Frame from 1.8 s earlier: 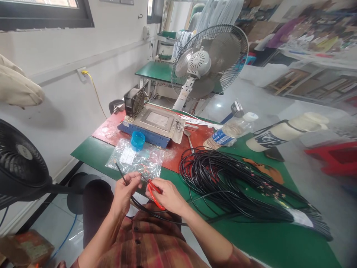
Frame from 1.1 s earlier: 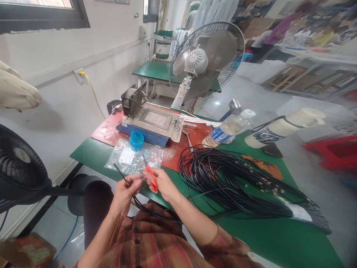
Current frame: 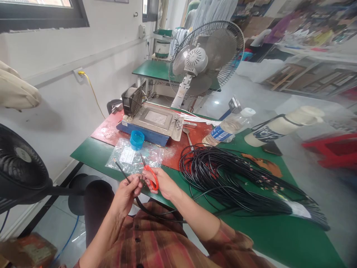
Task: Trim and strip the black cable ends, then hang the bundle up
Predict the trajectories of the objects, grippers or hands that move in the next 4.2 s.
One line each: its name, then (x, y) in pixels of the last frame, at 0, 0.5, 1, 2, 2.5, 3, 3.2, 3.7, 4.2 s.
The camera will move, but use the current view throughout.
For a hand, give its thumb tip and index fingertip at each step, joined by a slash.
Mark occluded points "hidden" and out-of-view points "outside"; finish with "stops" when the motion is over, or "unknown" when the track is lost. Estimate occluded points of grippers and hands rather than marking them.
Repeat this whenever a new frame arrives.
red-handled scissors: (149, 176) (149, 177) (148, 177) (150, 178) (149, 177) (148, 178) (149, 178) (149, 178) (140, 192)
left hand: (147, 177)/(148, 185) (147, 179)/(150, 184) (147, 179)/(149, 182) (146, 178)/(149, 182) (145, 178)/(147, 183) (145, 178)/(149, 180) (146, 178)/(148, 183) (146, 178)/(147, 184) (141, 177)/(143, 177)
right hand: (149, 173)/(152, 180) (148, 176)/(151, 182) (149, 175)/(150, 183) (148, 175)/(152, 181) (149, 174)/(152, 180) (148, 175)/(151, 180) (148, 176)/(150, 182) (148, 174)/(151, 182) (148, 190)/(142, 190)

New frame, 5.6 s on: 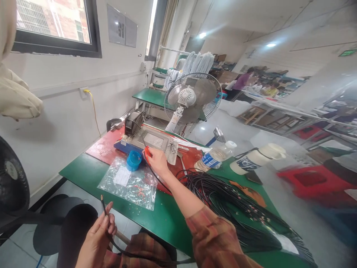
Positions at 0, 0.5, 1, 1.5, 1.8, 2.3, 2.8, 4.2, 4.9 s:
red-handled scissors: (147, 152) (167, 129) (165, 130) (165, 130) (165, 130) (165, 130) (165, 131) (144, 160) (159, 185)
black cable: (108, 231) (109, 231) (109, 230) (109, 230) (108, 230) (108, 230) (108, 230) (110, 236) (119, 223)
black cable: (157, 177) (177, 158) (175, 159) (175, 160) (175, 160) (175, 160) (174, 159) (147, 179) hidden
left hand: (116, 214)/(119, 204) (116, 216)/(120, 208) (119, 216)/(121, 208) (118, 216)/(121, 208) (116, 215)/(120, 208) (115, 215)/(119, 209) (115, 216)/(118, 209) (115, 223)/(119, 215) (126, 214)/(125, 206)
right hand: (152, 152)/(152, 157) (172, 130)/(173, 135) (171, 132)/(171, 136) (171, 133)/(172, 137) (170, 132)/(171, 137) (171, 132)/(171, 138) (170, 132)/(171, 137) (149, 159)/(151, 165) unknown

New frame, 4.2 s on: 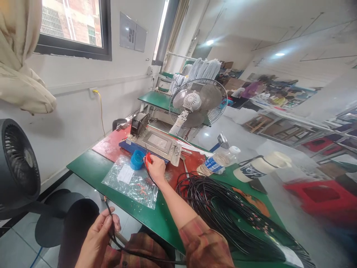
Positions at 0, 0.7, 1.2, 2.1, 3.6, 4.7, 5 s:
red-handled scissors: (148, 159) (162, 183) (178, 210) (153, 195) (153, 192) (150, 196) (150, 196)
black cable: (113, 227) (122, 215) (140, 217) (133, 229) (136, 220) (135, 226) (135, 226)
left hand: (119, 215)/(122, 209) (130, 207)/(128, 201) (150, 210)/(149, 214) (147, 199)/(148, 200) (150, 198)/(149, 196) (147, 197)/(150, 202) (146, 198)/(149, 202)

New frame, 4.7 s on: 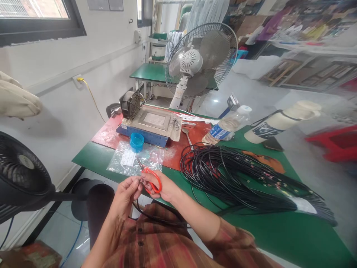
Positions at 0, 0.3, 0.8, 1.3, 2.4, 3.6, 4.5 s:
red-handled scissors: (148, 178) (149, 178) (149, 179) (149, 179) (149, 182) (140, 193) (145, 140)
black cable: (138, 205) (137, 206) (138, 206) (138, 206) (137, 208) (138, 210) (149, 164)
left hand: (146, 179)/(150, 183) (146, 180)/(150, 183) (146, 180)/(149, 182) (147, 181)/(150, 183) (147, 183)/(151, 186) (141, 178)/(144, 178) (125, 201)/(130, 194)
right hand: (148, 174)/(151, 184) (149, 174)/(151, 183) (148, 177)/(151, 185) (150, 172)/(152, 185) (148, 178)/(153, 187) (146, 191)/(143, 191) (149, 139)/(149, 142)

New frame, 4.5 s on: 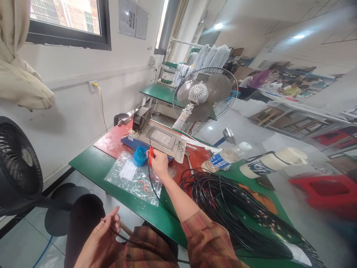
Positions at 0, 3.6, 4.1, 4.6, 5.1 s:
red-handled scissors: (151, 153) (171, 129) (172, 129) (164, 145) (151, 157)
black cable: (151, 179) (171, 161) (172, 162) (161, 177) (144, 186)
right hand: (155, 153)/(154, 156) (176, 131)/(177, 136) (175, 130)/(177, 135) (166, 142)/(165, 145) (156, 156)/(158, 163)

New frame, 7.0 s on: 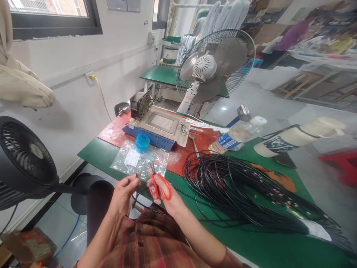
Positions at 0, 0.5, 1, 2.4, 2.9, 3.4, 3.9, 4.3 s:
red-handled scissors: (158, 185) (153, 193) (153, 197) stops
left hand: (146, 180)/(146, 180) (147, 180)/(148, 182) (149, 180)/(148, 182) (150, 181)/(149, 180) (151, 181)/(149, 180) (151, 181)/(149, 179) (154, 182)/(149, 184) (155, 182)/(147, 187)
right hand: (161, 177)/(154, 188) (153, 189)/(150, 201) (153, 192)/(151, 205) (152, 192)/(153, 202) (153, 191)/(155, 202) (152, 193)/(157, 204) (148, 199)/(154, 205) (153, 197)/(155, 202)

